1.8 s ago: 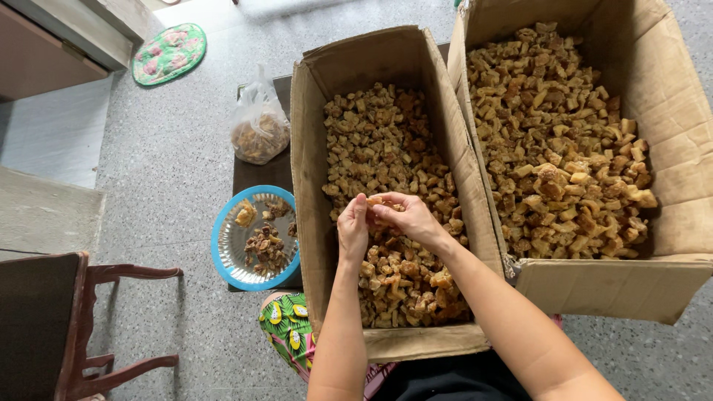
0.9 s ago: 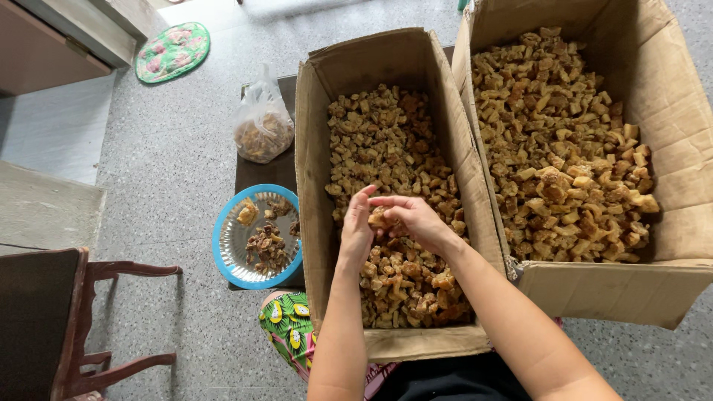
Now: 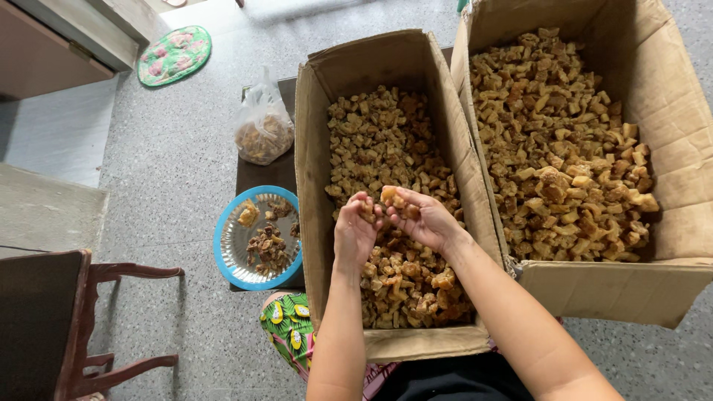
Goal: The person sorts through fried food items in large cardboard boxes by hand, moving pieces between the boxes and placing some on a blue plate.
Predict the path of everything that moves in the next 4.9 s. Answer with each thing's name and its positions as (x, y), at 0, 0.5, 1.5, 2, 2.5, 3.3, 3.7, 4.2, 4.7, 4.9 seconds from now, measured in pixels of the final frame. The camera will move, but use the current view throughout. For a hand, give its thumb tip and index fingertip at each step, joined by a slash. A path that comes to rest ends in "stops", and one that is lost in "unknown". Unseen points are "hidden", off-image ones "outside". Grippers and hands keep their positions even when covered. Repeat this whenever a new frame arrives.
few golden fried pieces: (389, 200) (383, 207) (379, 201) (376, 203) (400, 207) (570, 141) hidden hidden hidden hidden
left hand: (357, 200)/(363, 194) (371, 199)/(376, 200) (380, 204)/(375, 191) (361, 200)/(369, 196) (358, 197)/(358, 181) (387, 218)/(383, 200) (386, 231)/(377, 216) (392, 207)/(392, 200) (350, 194)/(371, 191) (350, 196)/(369, 190)
right hand: (403, 188)/(386, 189) (384, 210)/(380, 186) (390, 198)/(380, 190) (386, 207)/(379, 196) (416, 176)/(391, 189) (549, 128)/(552, 123) (437, 161)/(436, 152) (393, 192)/(382, 201) (406, 189)/(388, 192) (401, 187)/(391, 195)

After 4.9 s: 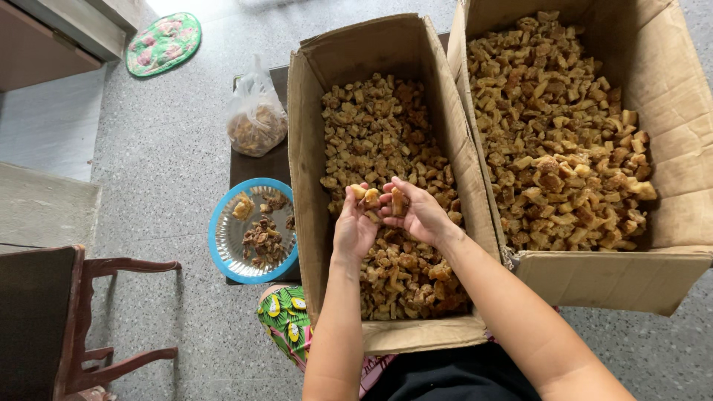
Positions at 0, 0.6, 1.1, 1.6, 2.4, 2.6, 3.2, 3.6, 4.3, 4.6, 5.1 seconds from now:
few golden fried chunks: (377, 198) (377, 199) (384, 196) (386, 196) (531, 148) hidden hidden hidden hidden hidden hidden
large handful of fried pieces: hidden hidden hidden hidden hidden hidden hidden (364, 174) (378, 200) (374, 202) (375, 207)
left hand: (346, 190)/(364, 184) (382, 200)/(376, 191) (376, 193)/(377, 191) (342, 190)/(355, 185) (400, 205)/(386, 184) (423, 232)/(403, 192) (367, 178)/(340, 152) (388, 186)/(375, 163) (368, 191)/(371, 180) (360, 192)/(367, 193) (354, 194)/(360, 183)
right hand: (397, 181)/(387, 188) (387, 190)/(384, 189) (388, 191)/(381, 191) (404, 179)/(393, 176) (539, 122)/(531, 127) (559, 138)/(580, 124) (417, 173)/(419, 166) (418, 169)/(419, 163) (398, 173)/(386, 173) (391, 186)/(383, 179) (406, 176)/(393, 181)

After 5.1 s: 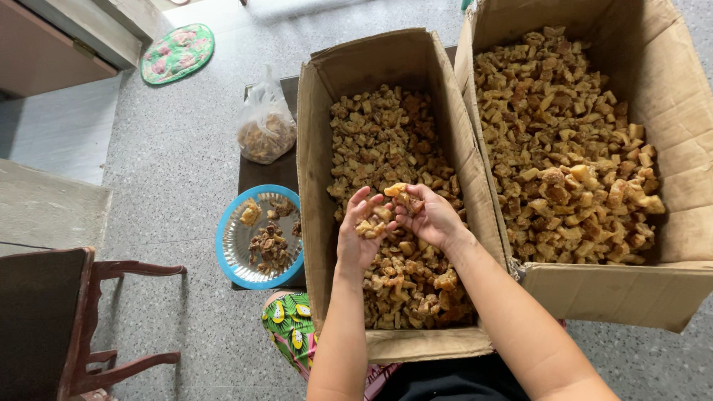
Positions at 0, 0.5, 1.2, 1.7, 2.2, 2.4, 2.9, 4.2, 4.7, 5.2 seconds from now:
large handful of fried pieces: (382, 215) (380, 209) (382, 216) (395, 204) (398, 199) (382, 212) (381, 214) (396, 206) (386, 210) (368, 217)
left hand: (361, 202)/(367, 191) (366, 198)/(376, 196) (361, 200)/(379, 202) (403, 216)/(394, 195) (367, 203)/(380, 204) (359, 201)/(375, 203) (361, 201)/(375, 201) (376, 208)/(377, 196) (346, 204)/(352, 194) (360, 203)/(359, 192)
right hand: (413, 185)/(400, 190) (394, 201)/(387, 200) (394, 200)/(381, 201) (422, 175)/(393, 185) (424, 173)/(414, 182) (402, 185)/(393, 191) (392, 196)/(383, 194) (406, 197)/(397, 187) (419, 176)/(403, 180) (542, 147)/(558, 124)

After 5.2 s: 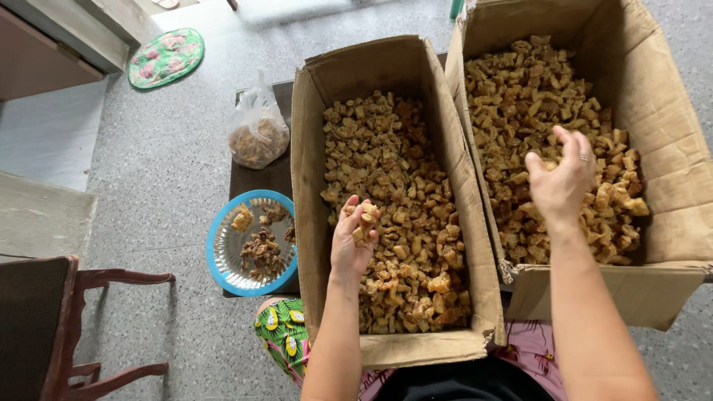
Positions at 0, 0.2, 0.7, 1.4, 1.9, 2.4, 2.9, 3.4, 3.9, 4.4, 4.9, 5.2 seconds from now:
large handful of fried pieces: (364, 221) (370, 221) (375, 224) (387, 231) (375, 224) (354, 229) (379, 215) (384, 217) (402, 219) (428, 198) hidden hidden
left hand: (357, 207)/(355, 196) (365, 208)/(360, 196) (361, 207)/(365, 205) (356, 209)/(381, 191) (323, 208)/(342, 196) (321, 207)/(346, 197) (364, 204)/(366, 197) (373, 210)/(375, 203) (393, 206)/(399, 196) (337, 202)/(340, 203) (411, 235)/(398, 210) (396, 228)/(392, 206)
right hand: (536, 150)/(550, 127) (420, 180)/(420, 165) (393, 200)/(387, 195) (399, 191)/(382, 211) (416, 186)/(395, 195) (362, 234)/(360, 223) (384, 209)/(370, 202) (391, 202)/(379, 208) (409, 188)/(379, 201) (432, 164)/(428, 180) (514, 153)/(528, 133) (415, 190)/(414, 182)

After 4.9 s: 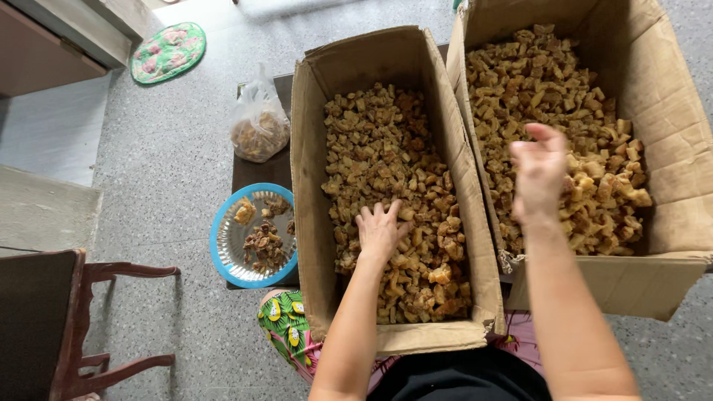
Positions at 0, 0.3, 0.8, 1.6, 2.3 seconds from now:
small handful of fried pieces: hidden (376, 216) (395, 204) (394, 202) (412, 195)
left hand: (409, 226)/(397, 201) (394, 219)/(391, 197) (379, 196)/(389, 182) (367, 185)/(389, 173) (408, 211)/(405, 189)
right hand: (512, 143)/(527, 123) (413, 180)/(413, 172) (417, 175)/(395, 186) (423, 173)/(393, 182) (442, 167)/(408, 172)

